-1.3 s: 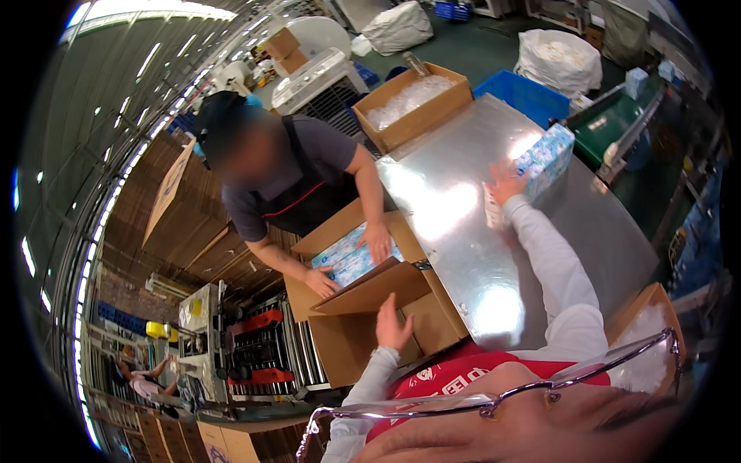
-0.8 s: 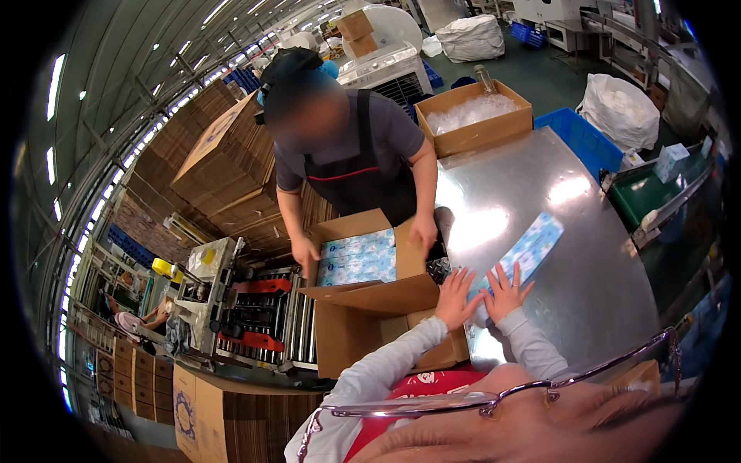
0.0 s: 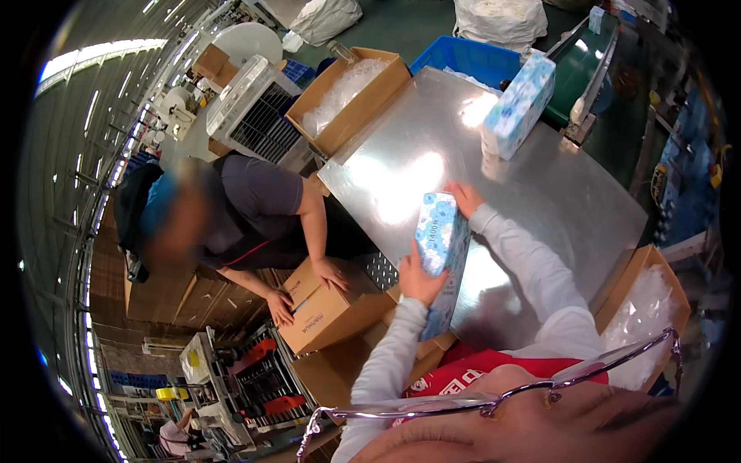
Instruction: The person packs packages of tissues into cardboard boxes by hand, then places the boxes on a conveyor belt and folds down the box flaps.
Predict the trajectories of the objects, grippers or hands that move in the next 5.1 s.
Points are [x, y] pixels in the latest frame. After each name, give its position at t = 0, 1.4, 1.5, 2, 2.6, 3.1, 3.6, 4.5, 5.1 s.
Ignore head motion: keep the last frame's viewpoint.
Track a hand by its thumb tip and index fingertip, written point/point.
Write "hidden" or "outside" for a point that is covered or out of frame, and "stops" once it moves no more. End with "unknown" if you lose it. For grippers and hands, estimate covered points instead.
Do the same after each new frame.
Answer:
blue floral tissue pack: [440, 252] [381, 386] [385, 383] [408, 369] [390, 365] stops
blue floral tissue pack: [519, 106] [329, 398] [353, 380] [389, 354] [377, 351] stops
blue floral tissue pack: [596, 20] [596, 20] [596, 20] [596, 20] [504, 155] [469, 309] [352, 356] [355, 332] [365, 331]
left hand: [445, 274]/[410, 243] [402, 357]/[392, 347] [411, 351]/[404, 341] [392, 391]/[389, 383] [397, 296]/[400, 281] [456, 307]/[458, 267] [370, 365]/[337, 336] [389, 359]/[376, 324] [366, 370]/[359, 362]
right hand: [449, 185]/[447, 189] [379, 375]/[342, 369] [395, 357]/[361, 357] [402, 361]/[394, 347] [446, 164]/[462, 147] [612, 314]/[622, 308] [642, 302]/[643, 303] [456, 338]/[456, 334] [437, 316]/[436, 310]

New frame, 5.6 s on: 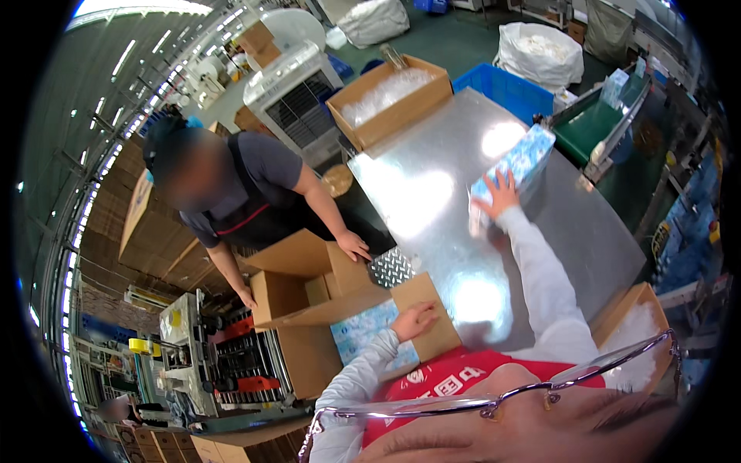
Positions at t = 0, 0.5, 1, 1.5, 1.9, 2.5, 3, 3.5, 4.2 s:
blue floral tissue pack: [515, 168] [493, 221] [470, 235] [457, 244] [444, 262] [471, 231] [469, 234] [478, 250] [448, 253]
blue floral tissue pack: [615, 88] [615, 88] [615, 88] [537, 191] [523, 225] [521, 225] [492, 247] [502, 272] [506, 262]
blue floral tissue pack: [640, 67] [640, 67] [640, 67] [640, 67] [640, 67] [640, 67] [535, 163] [538, 252] [554, 260]
left hand: [434, 317]/[434, 300] [484, 276]/[477, 245] [484, 284]/[477, 255] [471, 281]/[450, 242] [413, 304]/[424, 299] [482, 289]/[460, 259] [484, 292]/[464, 262] [486, 304]/[457, 264] [456, 307]/[453, 285]
right hand: [473, 202]/[484, 176] [467, 208]/[473, 187] [458, 179]/[466, 180] [525, 184]/[531, 172] [485, 272]/[489, 254] [534, 228]/[534, 221] [514, 159]/[524, 143] [542, 281]/[544, 268] [548, 307]/[551, 282]

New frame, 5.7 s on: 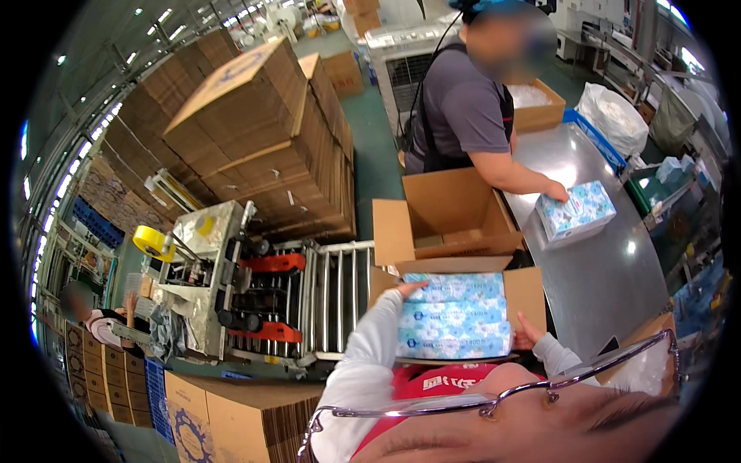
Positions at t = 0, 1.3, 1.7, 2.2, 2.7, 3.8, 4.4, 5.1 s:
brown cardboard box: [457, 315] [457, 315] [456, 314] [439, 306] [396, 317] [138, 301] stops
brown cardboard box: [208, 422] [208, 422] [208, 422] [208, 422] [208, 422] [208, 422] [225, 455] [411, 324]
left hand: [429, 282]/[424, 281] [425, 328]/[414, 306] [405, 380]/[384, 341] [420, 338]/[383, 307] [401, 313]/[374, 299] [332, 328]/[317, 316] [274, 432]/[254, 423] [233, 319]/[255, 313]
right hand: [519, 314]/[505, 335] [482, 323]/[483, 302] [525, 305]/[531, 294] [472, 282]/[470, 254] [496, 306]/[491, 306] [390, 345]/[399, 342] [463, 328]/[463, 327] [529, 301]/[532, 291]

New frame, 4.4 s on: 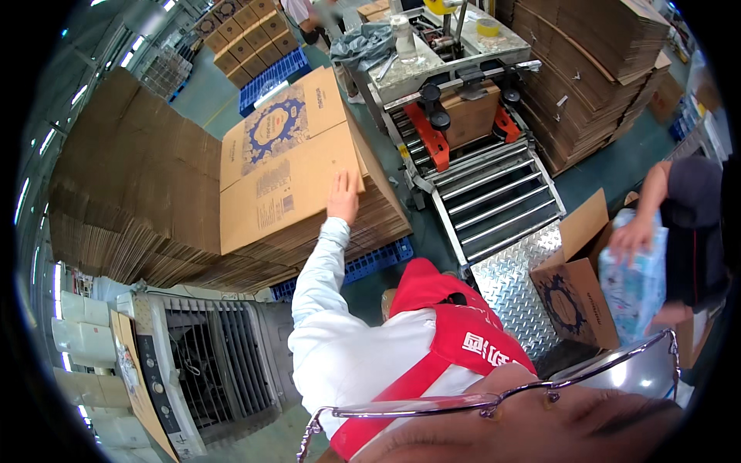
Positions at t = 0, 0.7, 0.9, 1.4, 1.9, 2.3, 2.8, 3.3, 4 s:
brown cardboard box: [287, 156] [550, 300] [559, 331] [577, 332] [545, 344] [554, 346] [532, 292] [543, 309] [519, 300]
left hand: [350, 191]/[350, 169] [489, 113]/[505, 133] [523, 198]/[516, 192] [544, 205]/[537, 183] [513, 345]/[528, 297] [524, 348]/[526, 323] [507, 254]/[526, 237] [509, 237]/[515, 237] [507, 243]/[508, 240]
right hand: [509, 325]/[508, 323] [553, 389]/[563, 390] [566, 403]/[573, 417] [572, 395]/[597, 405] [573, 338]/[603, 363] [596, 354]/[597, 356] [553, 358]/[564, 353] [521, 297]/[524, 283] [524, 351]/[530, 361]

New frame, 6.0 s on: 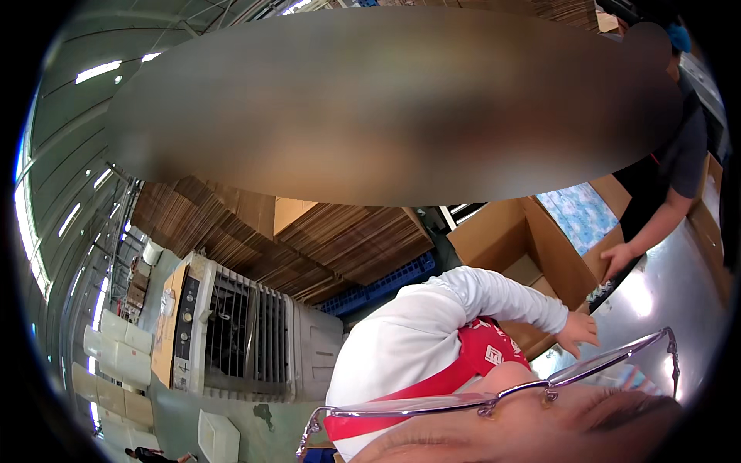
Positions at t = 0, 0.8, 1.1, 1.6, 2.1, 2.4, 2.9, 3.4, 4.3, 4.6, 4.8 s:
blue floral tissue pack: [591, 373] [618, 342] [598, 294] [492, 277] [496, 292] [500, 298] [499, 287] stops
blue floral tissue pack: hidden hidden [660, 380] [598, 231] [517, 281] [520, 272] stops
blue floral tissue pack: hidden hidden hidden [688, 374] [688, 374] [688, 374] [647, 405] [617, 340] [539, 238] [539, 250] [539, 250]
left hand: [571, 361]/[593, 347] [602, 348]/[642, 308] [555, 291]/[589, 238] [478, 276]/[510, 284] [477, 271]/[491, 264] [488, 267]/[498, 260] [595, 321]/[612, 311] [582, 315]/[622, 297] [510, 266]/[541, 258] [512, 280]/[535, 271] [502, 266]/[517, 261]
right hand: [636, 367]/[652, 365] [664, 390]/[680, 377] [649, 369]/[683, 359] [587, 292]/[619, 269] [512, 284]/[523, 278] [618, 309]/[624, 307] [615, 349]/[633, 357] outside outside outside outside

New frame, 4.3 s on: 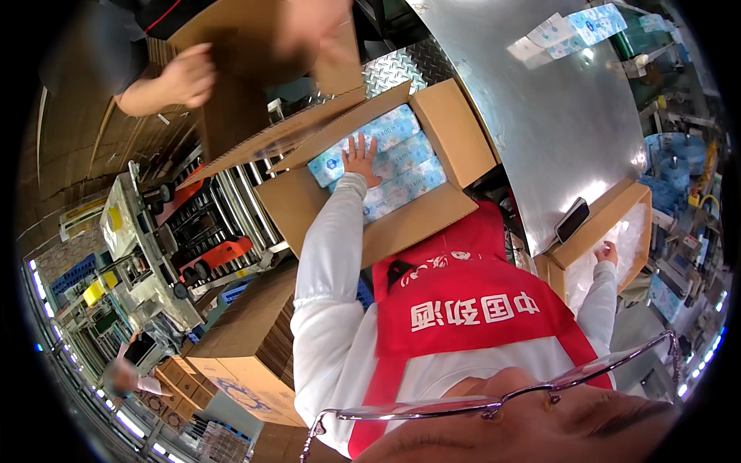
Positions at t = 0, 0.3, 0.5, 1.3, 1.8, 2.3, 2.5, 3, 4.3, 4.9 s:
blue floral tissue pack: [579, 30] [579, 30] [579, 30] [579, 30] [579, 30] [559, 27] [539, 41] [530, 32] [553, 114] [509, 57]
blue floral tissue pack: [654, 23] [654, 23] [654, 23] [654, 23] [654, 23] [629, 39] [622, 39] [588, 41] [538, 141] [512, 117]
blue floral tissue pack: hidden hidden hidden hidden hidden hidden hidden [649, 19] [613, 161] [637, 210]
left hand: [378, 179]/[373, 138] [389, 174]/[381, 143] [371, 186]/[366, 165] [330, 169]/[328, 161] [424, 139]/[426, 121] [532, 69]/[539, 36] [506, 92]/[510, 54] [507, 73]/[492, 31] [546, 110]/[519, 104] [421, 128]/[419, 82]
right hand: [597, 251]/[605, 240] [626, 270]/[633, 264] [616, 278]/[623, 277] [475, 154]/[462, 137] [621, 217]/[637, 224] [597, 6]/[611, 3] [590, 2]/outside outside [593, 164]/[576, 165] [531, 246]/[525, 205]

